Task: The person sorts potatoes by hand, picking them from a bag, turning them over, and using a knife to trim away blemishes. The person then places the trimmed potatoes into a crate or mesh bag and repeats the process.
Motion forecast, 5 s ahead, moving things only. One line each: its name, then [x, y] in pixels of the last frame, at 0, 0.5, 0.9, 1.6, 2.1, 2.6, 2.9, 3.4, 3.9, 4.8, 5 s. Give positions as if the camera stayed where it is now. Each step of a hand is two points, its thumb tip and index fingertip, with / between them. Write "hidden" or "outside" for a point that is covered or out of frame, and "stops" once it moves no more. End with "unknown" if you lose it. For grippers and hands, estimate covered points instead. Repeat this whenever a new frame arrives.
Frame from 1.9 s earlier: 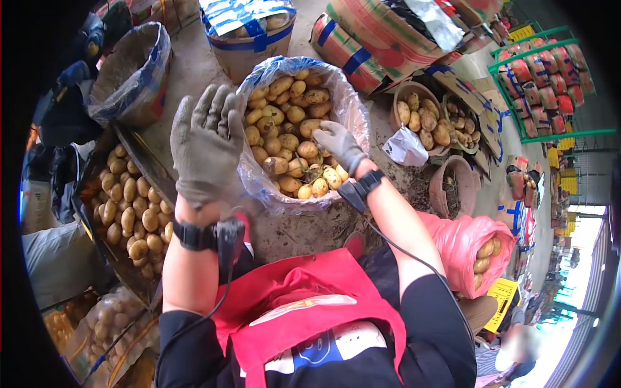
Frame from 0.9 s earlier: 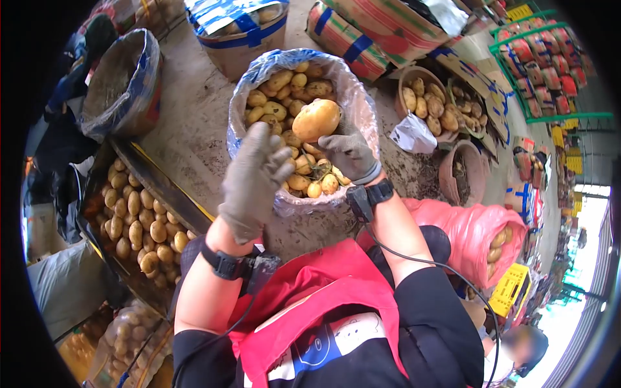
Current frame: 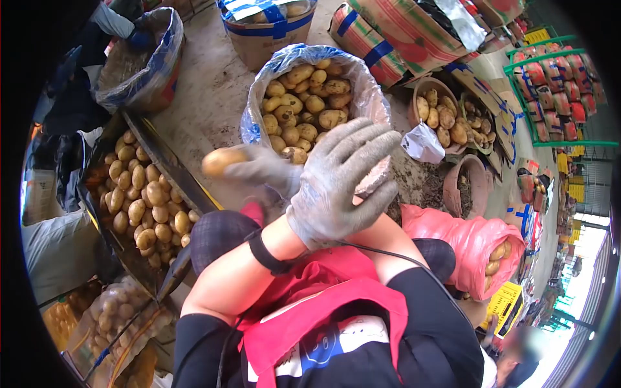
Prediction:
large oval yellow potato: [225, 162] [158, 195] stops
round yellow potato: hidden hidden hidden hidden hidden hidden hidden [180, 213] [161, 243] stops
oblong yellow potato: hidden hidden hidden hidden hidden hidden hidden hidden hidden [312, 71] [295, 95]
small yellow potato: hidden hidden hidden hidden hidden hidden hidden hidden hidden [321, 86] [311, 114]
left hand: [386, 183]/[394, 134] [298, 97]/[289, 77] [294, 94]/[288, 77] [324, 116]/[321, 93] [317, 110]/[315, 91] [325, 116]/[325, 97] [303, 100]/[308, 88] [303, 119]/[303, 99] [324, 128]/[326, 109] [333, 122]/[334, 106] [345, 142]/[346, 122]
right hand: [290, 133]/[278, 114] [293, 78]/[306, 72] [304, 71]/[305, 75] [291, 77]/[310, 69] [307, 71]/[303, 72] [278, 95]/[287, 85] [269, 86]/[273, 85] [193, 164]/[188, 158] [309, 84]/[323, 78] [325, 66]/[305, 70] [308, 86]/[285, 91]

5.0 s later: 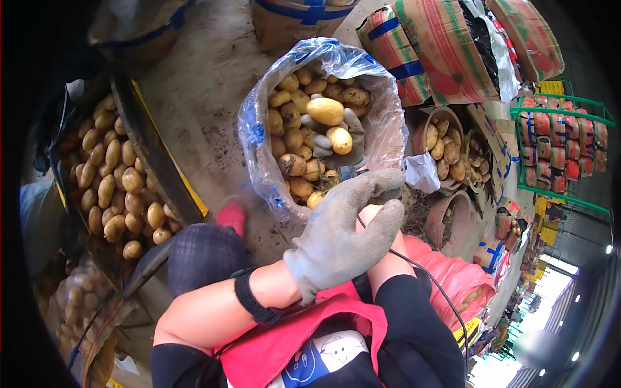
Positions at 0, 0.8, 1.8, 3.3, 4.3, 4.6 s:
small yellow potato: [339, 140] hidden [412, 276] [421, 238] [422, 224] [421, 226]
large oblong pale potato: hidden hidden [414, 233] [99, 201] hidden hidden
left hand: [388, 210]/[390, 178] [391, 206]/[393, 171] [411, 258]/[414, 214] [88, 190]/[112, 183] [311, 138]/[297, 123] [309, 154]/[294, 130]
right hand: [344, 104]/[314, 102] [293, 113]/[302, 110] [410, 260]/[425, 222] [436, 233]/[429, 225] [430, 208]/[422, 204] [430, 210]/[422, 206]

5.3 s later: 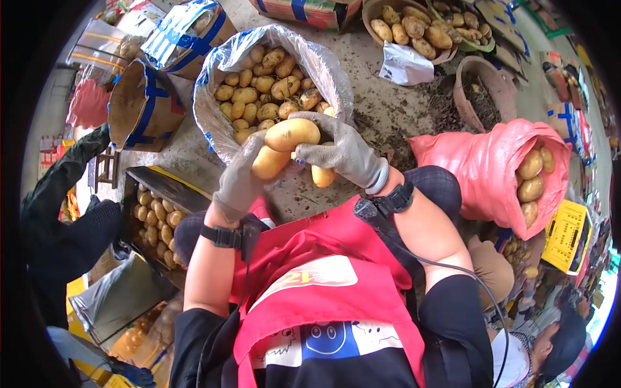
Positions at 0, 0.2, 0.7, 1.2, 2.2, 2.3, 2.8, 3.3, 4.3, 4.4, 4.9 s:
small yellow potato: [324, 171] [325, 180] [346, 163] [341, 157] [318, 156] [316, 157] [333, 173] [356, 197] [342, 200] [335, 210] [181, 297]
long yellow potato: [292, 134] [285, 164] [177, 186] hidden hidden hidden hidden hidden hidden hidden hidden
oval golden potato: [271, 161] [289, 198] [191, 217] hidden hidden hidden hidden hidden hidden hidden hidden
round tan potato: hidden hidden hidden hidden [275, 122] [289, 124] [293, 162] [323, 179] outside hidden hidden
left hand: [259, 139]/[282, 132] [258, 160]/[299, 156] [169, 204]/[171, 175] [142, 240]/[152, 233] [272, 139]/[278, 102] [283, 144]/[286, 100] [308, 177]/[290, 136] [334, 200]/[323, 158] outside outside [164, 330]/[150, 292]
right hand: [296, 153]/[289, 128] [301, 177]/[289, 140] [329, 132]/[322, 128] [325, 127]/[321, 125] [295, 126]/[302, 115] [295, 127]/[299, 116] [308, 175]/[311, 138] [339, 165]/[334, 165] [307, 179]/[312, 181] [295, 183]/[299, 185] [159, 294]/[156, 277]

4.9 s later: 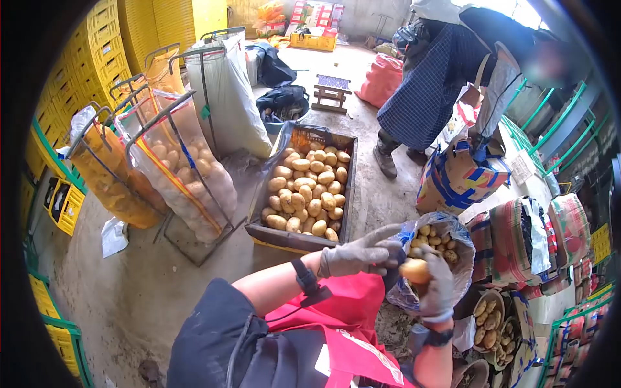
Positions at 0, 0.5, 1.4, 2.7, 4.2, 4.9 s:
small yellow potato: [415, 271] [224, 14] hidden hidden hidden hidden
small dirty knife: hidden hidden hidden hidden [507, 319] [454, 293]
left hand: [382, 248]/[395, 230] [217, 51]/[234, 42] [461, 218]/[474, 228] [457, 280]/[459, 284] [466, 284]/[470, 284] [457, 278]/[456, 284]
right hand: [433, 259]/[426, 249] [442, 273]/[439, 264] [449, 322]/[444, 326] [488, 296]/[485, 290] [498, 324]/[491, 320] [450, 303]/[445, 308]

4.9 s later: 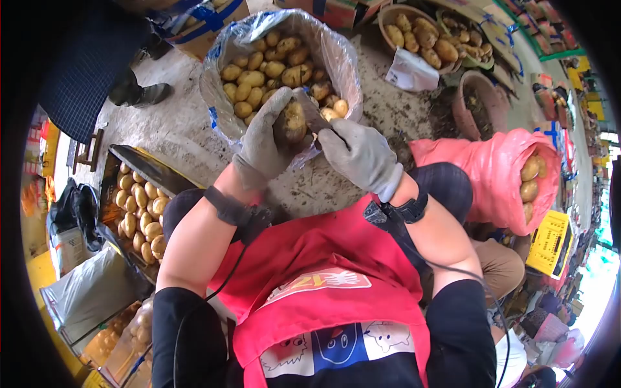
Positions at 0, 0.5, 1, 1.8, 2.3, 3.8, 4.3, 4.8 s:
large muddy potato: [292, 121] [300, 113] [301, 109] [312, 110] [307, 107] [300, 103] [306, 105] [300, 100]
small dirty knife: [312, 113] [302, 132] [307, 124] [317, 116] [337, 100] [312, 128] [322, 111] [313, 115]
left hand: [285, 95]/[304, 92] [291, 93]/[307, 95] [304, 131]/[292, 95] [305, 88]/[303, 76] [320, 112]/[310, 80] [320, 115]/[302, 85] [296, 81]/[311, 77] [310, 106]/[302, 83]
right hand: [326, 133]/[334, 140] [312, 146]/[325, 150] [321, 137]/[335, 142] [323, 134]/[333, 144] [341, 123]/[352, 131] [317, 141]/[332, 141] [327, 129]/[337, 136] [322, 132]/[337, 138]

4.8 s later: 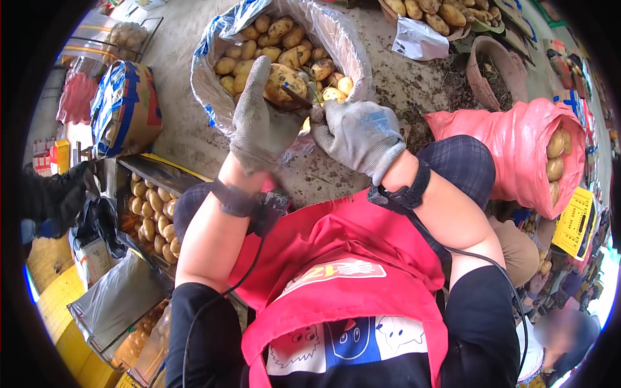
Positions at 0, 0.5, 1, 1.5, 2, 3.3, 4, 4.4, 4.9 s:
large muddy potato: [285, 87] [284, 82] [304, 103] [292, 93] hidden [287, 128] [293, 108] [294, 108] [290, 97]
small dirty knife: [302, 101] [336, 72] [332, 78] [334, 69] hidden [311, 98] [304, 126] [312, 105] [330, 79]
left hand: [296, 92]/[286, 68] [250, 63]/[298, 60] [312, 112]/[304, 80] [270, 76]/[307, 69] [313, 93]/[320, 79] [267, 97]/[286, 93] [273, 86]/[286, 82] [273, 82]/[296, 86] [281, 83]/[303, 78]
right hand: [314, 118]/[334, 123] [337, 105]/[335, 112] [336, 102]/[340, 112] [339, 97]/[342, 108] [335, 133]/[321, 129] [322, 118]/[337, 142] [320, 149]/[334, 152] [321, 127]/[341, 131] [332, 104]/[341, 114]

